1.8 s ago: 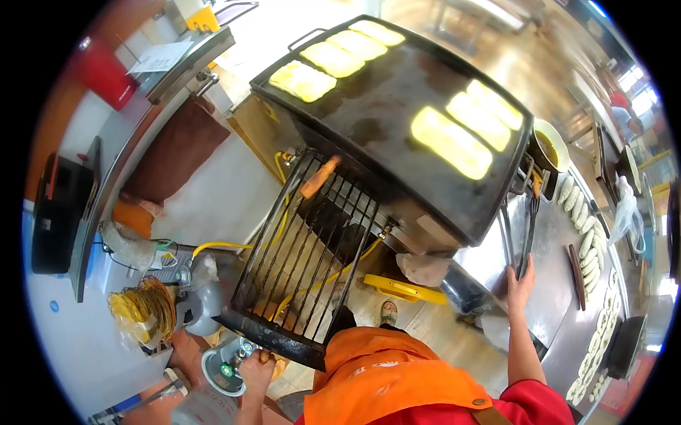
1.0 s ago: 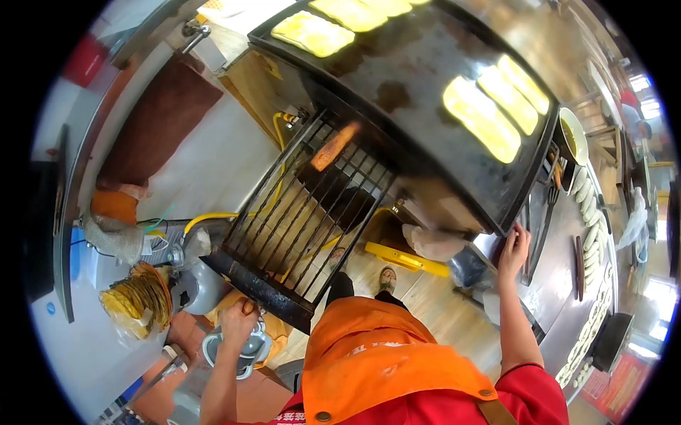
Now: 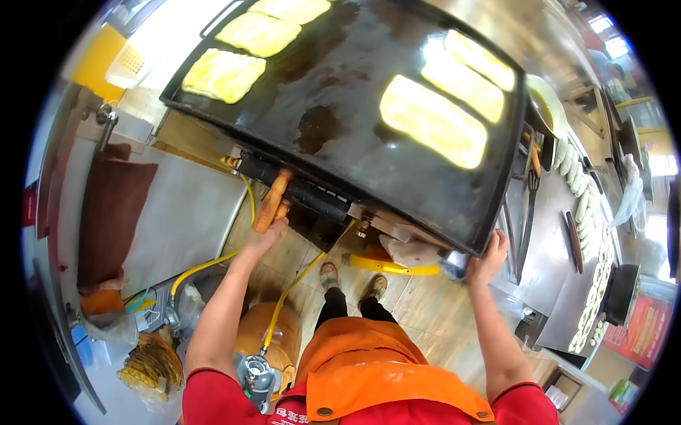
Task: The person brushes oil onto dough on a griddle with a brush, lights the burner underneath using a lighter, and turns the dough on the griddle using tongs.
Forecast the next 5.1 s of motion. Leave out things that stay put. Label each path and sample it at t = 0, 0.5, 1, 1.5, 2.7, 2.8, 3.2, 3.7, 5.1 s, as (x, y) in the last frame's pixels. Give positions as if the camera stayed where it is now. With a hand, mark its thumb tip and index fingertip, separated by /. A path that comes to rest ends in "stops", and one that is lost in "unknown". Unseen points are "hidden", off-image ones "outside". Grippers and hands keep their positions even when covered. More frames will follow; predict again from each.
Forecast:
metal tongs: (521, 225) (521, 225) (521, 225) (521, 225) (521, 225) (518, 220) (538, 254) (322, 140) (345, 81)
left hand: (285, 222)/(282, 200) (298, 195)/(297, 180) (261, 261)/(255, 252) (265, 334)/(261, 315) (315, 361)/(316, 348) (337, 361)/(338, 348) (317, 366)/(316, 352) unknown
right hand: (486, 240)/(491, 228) (487, 241)/(490, 228) (487, 241)/(490, 229) (490, 245)/(490, 233) (506, 259)/(537, 245) (504, 259)/(532, 243) (516, 295)/(512, 292) (383, 173)/(379, 179) (396, 107)/(392, 112)

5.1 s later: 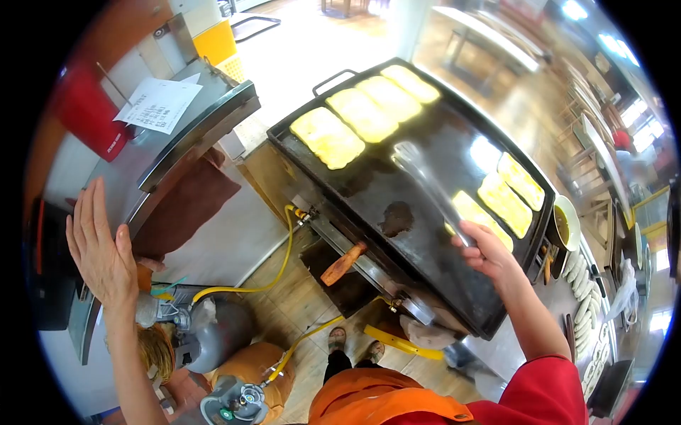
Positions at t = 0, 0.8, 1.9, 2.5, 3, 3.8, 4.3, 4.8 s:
metal tongs: (431, 191) (406, 141) (447, 174) (436, 104) (465, 152) (432, 152) (443, 133) (486, 305)
rectangular yellow flatbread: (388, 99) (388, 99) (388, 99) (393, 80) (388, 103) (393, 99) (411, 87) (443, 258)
right hand: (462, 222)/(457, 223) (455, 175)/(451, 148) (475, 200)/(471, 206) (454, 135)/(454, 128) (490, 186)/(489, 182) (448, 173)/(443, 178) (459, 165)/(455, 169) (506, 352)/(493, 345)

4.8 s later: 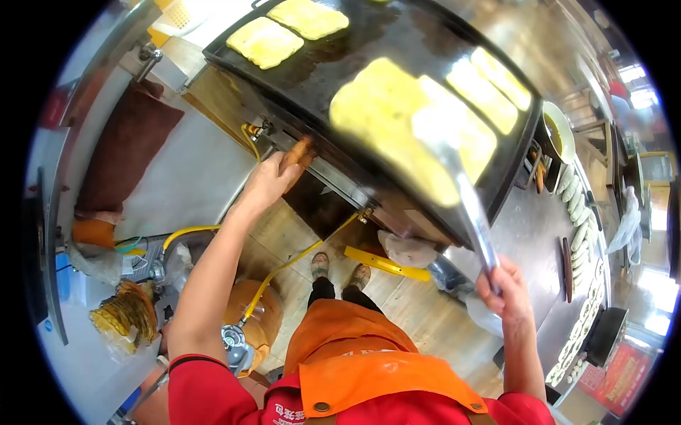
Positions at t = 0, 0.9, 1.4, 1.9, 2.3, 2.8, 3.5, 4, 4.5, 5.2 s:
oven rack drawer with wooden handle: (302, 152) (267, 213) (270, 212) (277, 209) (279, 211) (275, 213) (273, 217) (263, 220) (260, 219) (274, 217)
metal tongs: (464, 197) (346, 195) (380, 199) (390, 8) outside (397, 37) (397, 14) (330, 223) (372, 225) (324, 21)
rectangular yellow flatbread: (392, 127) (301, 149) hidden hidden hidden hidden hidden hidden hidden hidden
rectangular yellow flatbread: outside outside outside outside outside outside outside (257, 182) (290, 143) (290, 143)
left hand: (295, 168)/(284, 165) (222, 310)/(215, 301) stops
right hand: (497, 266)/(479, 257) (379, 243)/(370, 241) (428, 272)/(414, 262) (400, 22)/(393, 29) (433, 10)/outside (424, 58)/(418, 67) (414, 48)/(409, 53) (379, 275)/(363, 269) (428, 275)/(414, 271) (342, 42)/(339, 49)

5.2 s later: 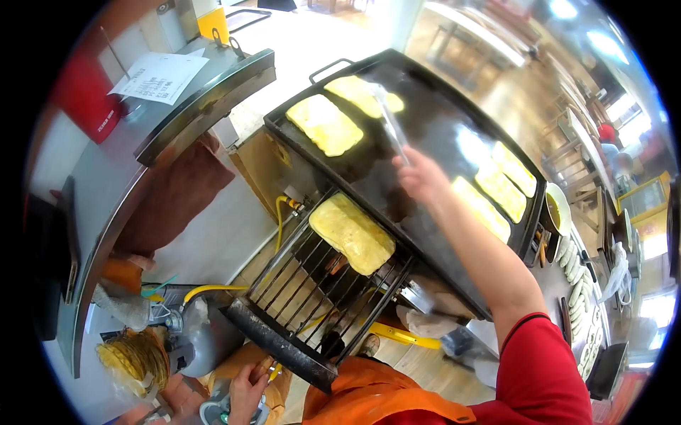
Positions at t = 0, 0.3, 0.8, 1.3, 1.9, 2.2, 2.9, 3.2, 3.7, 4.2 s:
oven rack drawer with wooden handle: (316, 292) (313, 301) (307, 310) (308, 308) (311, 302) (322, 289) (356, 239) (354, 244) stops
metal tongs: (390, 122) (415, 237) (368, 316) (378, 329) (371, 281) (378, 300) (414, 194) (363, 156) (412, 108) (448, 116)
rectangular yellow flatbread: (323, 124) (323, 124) (323, 124) (323, 124) (323, 124) (323, 124) (323, 124) (325, 124) (391, 92) (413, 78)
rectangular yellow flatbread: (363, 96) (365, 175) (324, 276) (325, 275) (340, 255) (358, 235) hidden hidden hidden hidden
rectangular yellow flatbread: (352, 233) (352, 233) (352, 233) (352, 233) (364, 224) hidden hidden hidden hidden hidden
left hand: (264, 377)/(255, 368) (266, 376)/(256, 365) (265, 376)/(256, 365) (266, 375)/(256, 364) (267, 372)/(257, 364) (281, 351)/(272, 343) (352, 254)/(345, 242) (346, 262)/(336, 239) (305, 336)/(296, 319) (310, 340)/(305, 325)
right hand: (404, 147)/(400, 152) (445, 287)/(432, 288) (404, 356)/(390, 353) (425, 369)/(424, 343) (404, 323)/(408, 292) (418, 337)/(421, 307) (450, 234)/(442, 231) (391, 190)/(395, 160) (432, 141)/(438, 122) (462, 148)/(471, 133)

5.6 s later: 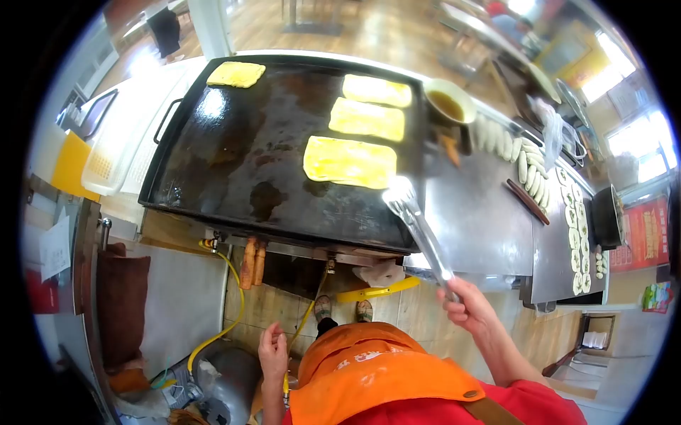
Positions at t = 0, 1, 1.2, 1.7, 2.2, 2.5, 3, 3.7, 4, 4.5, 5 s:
metal tongs: (420, 236) (252, 141) (232, 122) (317, 165) (408, 167) (403, 160) (366, 149) (412, 160) (403, 170) (277, 163) (186, 152)
rectangular yellow flatbread: (350, 161) (223, 118) (215, 102) stops
rectangular yellow flatbread: (367, 119) (367, 119) (367, 119) (367, 119) (367, 119) (366, 114) (319, 108) (368, 118) (371, 127) (260, 131) (196, 129)
left hand: (282, 337)/(277, 324) (279, 358)/(277, 349) (277, 358)/(277, 351) (282, 352)/(278, 343) (293, 349)/(289, 340) (298, 355)/(294, 346) (299, 353)/(295, 344) (300, 352)/(297, 343) (302, 349)/(299, 341) (296, 359)/(292, 351) (286, 367)/(282, 359)
right hand: (450, 280)/(443, 279) (261, 159)/(260, 162) (235, 137)/(234, 142) (348, 201)/(341, 205) (424, 193)/(418, 198) (414, 186)/(410, 189) (402, 197)/(403, 172) (423, 200)/(417, 196) (419, 197)/(414, 199) (294, 185)/(292, 186) (191, 171)/(192, 177)

